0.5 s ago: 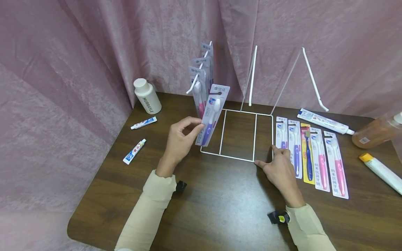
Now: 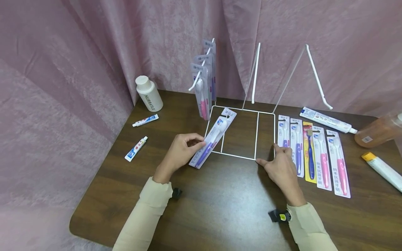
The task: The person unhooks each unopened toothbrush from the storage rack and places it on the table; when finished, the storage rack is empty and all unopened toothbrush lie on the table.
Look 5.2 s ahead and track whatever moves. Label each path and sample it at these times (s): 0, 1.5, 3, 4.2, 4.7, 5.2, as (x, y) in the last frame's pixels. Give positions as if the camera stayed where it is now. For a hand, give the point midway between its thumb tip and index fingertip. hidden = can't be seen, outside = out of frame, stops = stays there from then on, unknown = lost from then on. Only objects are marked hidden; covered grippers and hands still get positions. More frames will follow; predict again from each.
packaged purple toothbrush: (213, 138) (194, 138) stops
packaged pink toothbrush: (202, 93) (202, 93) (202, 93) (202, 94) (210, 96) (215, 121)
left hand: (204, 143) (189, 138) (190, 105) (196, 105) (201, 108) (203, 129)

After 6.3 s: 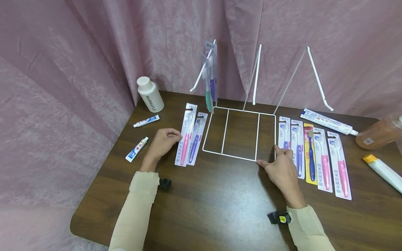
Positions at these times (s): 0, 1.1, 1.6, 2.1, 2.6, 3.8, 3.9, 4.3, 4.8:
packaged green toothbrush: (208, 85) (208, 85) (208, 85) (208, 85) (208, 85) (208, 87) (209, 88) (212, 89) (216, 91)
left hand: (180, 136) (179, 135) (180, 136) (183, 126) (200, 94) (202, 94) (202, 95) (206, 97) (208, 98)

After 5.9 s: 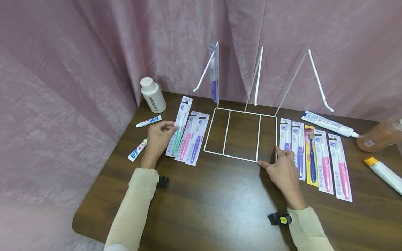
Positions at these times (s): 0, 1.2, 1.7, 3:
packaged green toothbrush: (180, 126) (178, 135) (179, 135) hidden
left hand: (175, 126) (174, 131) (180, 120) (211, 84)

